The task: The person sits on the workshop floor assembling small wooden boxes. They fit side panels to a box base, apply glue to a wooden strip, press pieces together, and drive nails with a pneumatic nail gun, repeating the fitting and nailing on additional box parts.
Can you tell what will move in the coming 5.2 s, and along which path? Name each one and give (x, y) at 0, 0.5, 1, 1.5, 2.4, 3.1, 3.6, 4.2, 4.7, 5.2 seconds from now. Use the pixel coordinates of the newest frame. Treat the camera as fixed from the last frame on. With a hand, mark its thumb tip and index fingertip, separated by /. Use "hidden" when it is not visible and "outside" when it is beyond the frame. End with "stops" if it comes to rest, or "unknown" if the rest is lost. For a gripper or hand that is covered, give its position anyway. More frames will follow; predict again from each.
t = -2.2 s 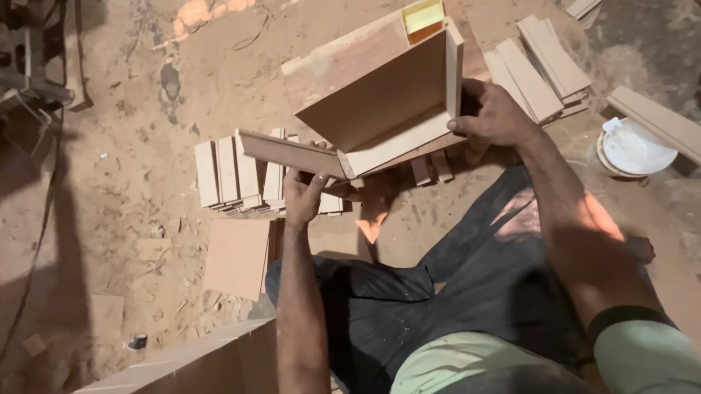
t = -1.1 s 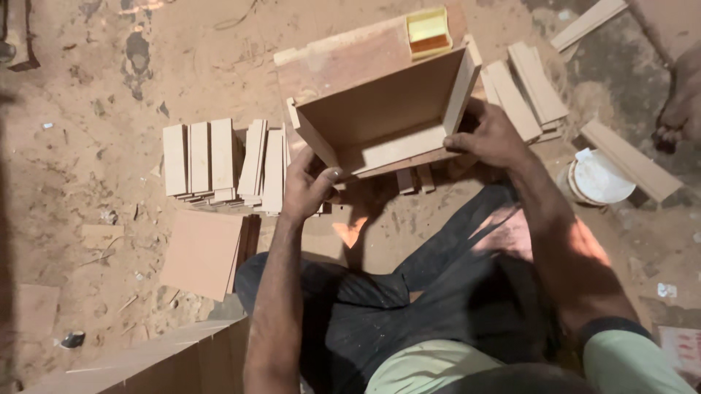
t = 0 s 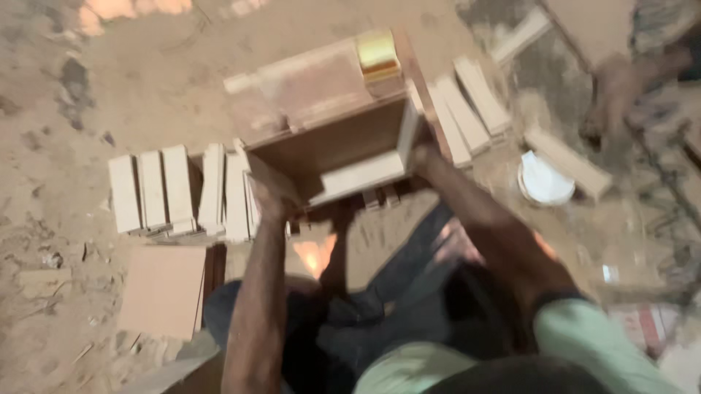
open wooden box: (334, 153) (362, 132) (367, 120) (359, 119) (364, 124) (352, 143) (347, 149) (351, 144) (352, 132) (350, 109)
grooved wooden side panel: (272, 181) (297, 155) (309, 140) (315, 142) hidden hidden hidden hidden hidden (367, 65)
pale wooden side strip: hidden hidden outside (348, 64) (362, 83) (346, 111) (342, 118) (345, 112) (349, 94) (414, 124)
left hand: (259, 159)/(273, 143) (270, 143)/(294, 124) (278, 127)/(293, 101) (329, 103)/(268, 39) (324, 112)/(307, 89) (302, 139)/(285, 120) (295, 145)/(280, 127) (305, 140)/(287, 119) (285, 151)/(280, 114) (282, 167)/(258, 131)
right hand: (397, 117)/(377, 118) (357, 63)/(348, 74) (455, 6)/(452, 7) (422, 65)/(388, 46) (437, 30)/(423, 27) (420, 71)/(416, 68) outside outside (418, 161)/(414, 117) (455, 108)/(443, 42)

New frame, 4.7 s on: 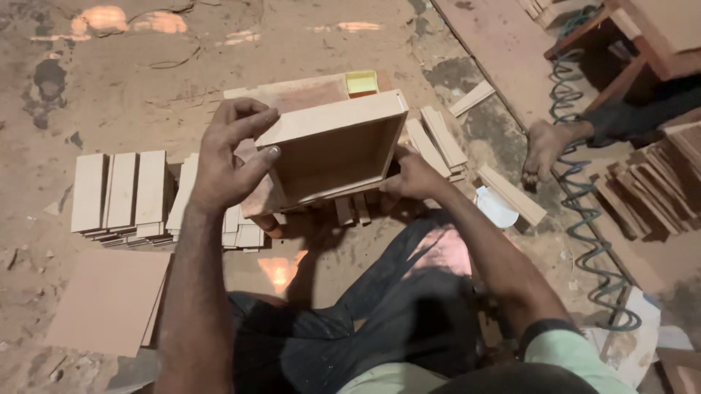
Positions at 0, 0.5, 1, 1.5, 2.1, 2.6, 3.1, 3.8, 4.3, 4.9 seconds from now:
open wooden box: (332, 151) (332, 129) (297, 148) (279, 155) (281, 160) (281, 155) (329, 159) (298, 146) stops
grooved wooden side panel: hidden (350, 93) (288, 122) (242, 136) (227, 136) (233, 135) (255, 130) (279, 124) (270, 121) (269, 123)
pale wooden side strip: (332, 117) (387, 146) hidden hidden hidden hidden hidden hidden hidden hidden
pneumatic nail gun: (498, 307) (498, 307) (498, 307) (498, 307) (498, 307) (498, 307) (486, 316) (541, 287) (492, 106) (473, 92)
left hand: (274, 153)/(275, 119) (261, 178)/(243, 142) (270, 187)/(241, 145) (332, 158)/(347, 116) (323, 162)/(327, 111) (331, 159)/(341, 116) (362, 180)/(356, 147) (392, 123)/(395, 105) (394, 122)/(401, 102) (390, 120)/(392, 104)
right hand: (386, 187)/(384, 149) (422, 134)/(413, 82) (349, 163)/(356, 106) (326, 166)/(333, 122) (327, 188)/(334, 136) (339, 175)/(339, 118) (488, 300)/(500, 280) (551, 299)/(551, 266) (529, 93)/(503, 80) (494, 88)/(483, 83)

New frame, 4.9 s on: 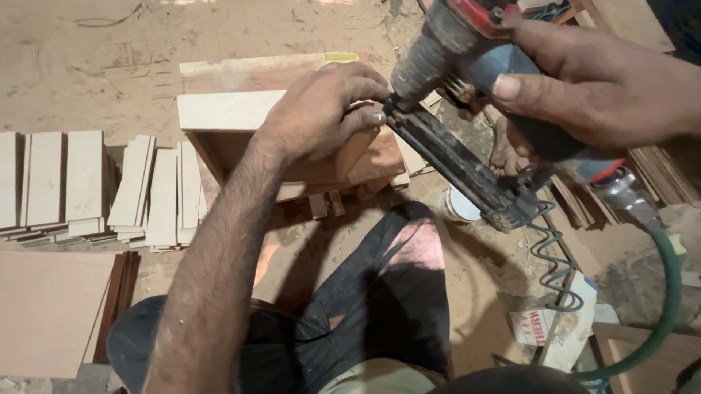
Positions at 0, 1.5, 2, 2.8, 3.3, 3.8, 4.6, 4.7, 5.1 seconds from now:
open wooden box: (274, 140) (274, 146) (291, 130) (294, 127) (293, 130) (310, 119) (312, 121) (307, 122) (295, 126)
grooved wooden side panel: (246, 111) (246, 114) (291, 94) (290, 91) (293, 86) (317, 67) (319, 68) (316, 70) (297, 77)
pneumatic nail gun: (493, 98) (483, 73) (468, 65) (421, 43) (418, 39) (438, 28) stops
left hand: (383, 116)/(384, 97) (364, 98)/(365, 80) (215, 108)/(176, 68) (250, 113)/(240, 98) (258, 125)/(220, 93) (255, 68)/(262, 52) (254, 64)/(257, 50) (256, 64)/(262, 50) (260, 103)/(247, 74)
right hand: (500, 92)/(482, 83) (453, 68)/(457, 71) (480, 56)/(483, 48) (457, 25)/(447, 6) (462, 26)/outside (477, 12)/outside (479, 10)/outside (482, 14)/outside (484, 17)/outside

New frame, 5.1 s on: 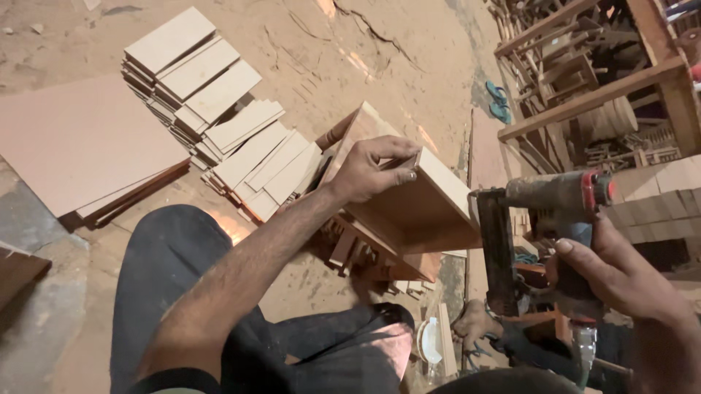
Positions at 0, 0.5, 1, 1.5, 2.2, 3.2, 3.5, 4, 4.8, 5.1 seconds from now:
open wooden box: (416, 204) (417, 204) (414, 203) (417, 204) (419, 209) (415, 210) (412, 207) (416, 212) (368, 186) (349, 195)
grooved wooden side panel: (447, 183) (446, 184) (445, 181) (446, 184) (437, 182) hidden hidden (436, 199) hidden hidden
pneumatic nail gun: (553, 232) (553, 233) (552, 231) (551, 233) (529, 180) (522, 191) (517, 202) (408, 379) (405, 388) (405, 388)
left hand: (411, 174)/(417, 154) (407, 176)/(413, 160) (406, 175)/(413, 152) (410, 172)/(415, 127) (412, 177)/(417, 136) (412, 177)/(415, 132) (406, 174)/(410, 130) (378, 179)/(385, 154) (296, 173)/(310, 146) (333, 128)/(337, 118)
right hand: (565, 244)/(557, 209) (563, 245)/(555, 213) (561, 242)/(561, 213) (560, 246)/(556, 216) (546, 189)/(526, 170) (537, 202)/(525, 176) (514, 213)/(510, 173) (418, 371)/(404, 364) (390, 241)/(425, 202) (406, 217)/(372, 213)

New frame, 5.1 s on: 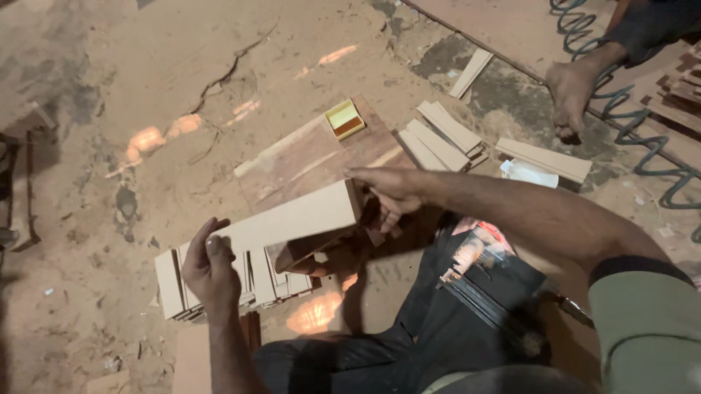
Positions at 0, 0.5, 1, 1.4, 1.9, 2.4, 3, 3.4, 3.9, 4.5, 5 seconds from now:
open wooden box: (294, 224) (296, 201) (300, 204) (297, 206) (308, 201) (295, 204) (312, 187) (311, 194) (312, 194) (308, 197) (304, 199)
pneumatic nail gun: (487, 276) (487, 276) (487, 276) (487, 276) (487, 276) (498, 281) (520, 184) (352, 107) (355, 107) (338, 121) (331, 120)
left hand: (211, 237)/(214, 220) (212, 194)/(210, 194) (338, 194)/(333, 146) (331, 201)/(317, 146) (342, 197)/(313, 135) (367, 180)/(333, 118) (380, 162)/(353, 112) (385, 168)/(361, 120) (387, 166)/(363, 127) (361, 167)/(362, 147) (353, 170)/(361, 140)
right hand: (344, 171)/(345, 185) (336, 198)/(332, 143) (351, 208)/(332, 156) (352, 213)/(325, 159) (453, 236)/(456, 197) (505, 269)/(495, 260) (543, 176)/(538, 146) (412, 54)/(414, 48) (411, 64)/(427, 57) (408, 80)/(419, 65) (408, 95)/(416, 80)

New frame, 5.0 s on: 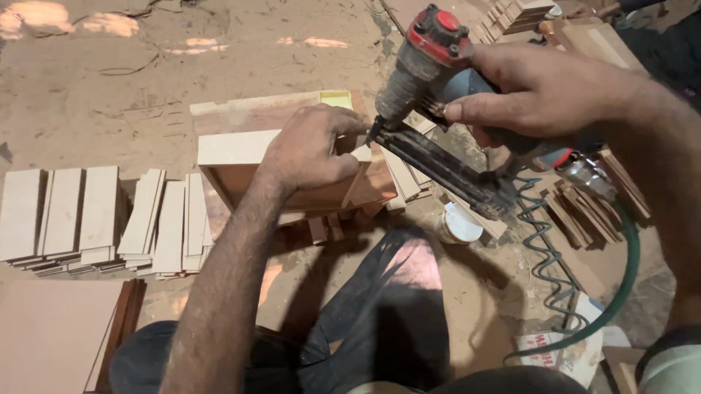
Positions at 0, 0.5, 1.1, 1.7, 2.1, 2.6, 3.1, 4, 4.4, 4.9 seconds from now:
open wooden box: (283, 173) (285, 172) (306, 155) (291, 166) (286, 168) (286, 167) (289, 169) (256, 202) (269, 256) (283, 299)
pneumatic nail gun: (451, 109) (449, 112) (425, 112) (282, 74) (250, 83) (252, 84) (226, 108) (494, 331) (458, 327) hidden
left hand: (349, 163)/(361, 137) (350, 159)/(361, 133) (249, 143)/(233, 119) (274, 115)/(207, 105) (278, 116)/(213, 107) (276, 118)/(209, 105) (269, 122)/(207, 106) (201, 239)/(187, 195) (181, 298)/(171, 265) (193, 335)/(162, 311)
right hand: (446, 117)/(450, 107) (448, 118)/(451, 109) (466, 92)/(465, 63) (374, 34)/(360, 28) (340, 35)/(329, 19) (346, 37)/(337, 26) (340, 69)/(324, 48) (480, 325)/(490, 311) (437, 335)/(454, 335) (322, 271)/(331, 249)

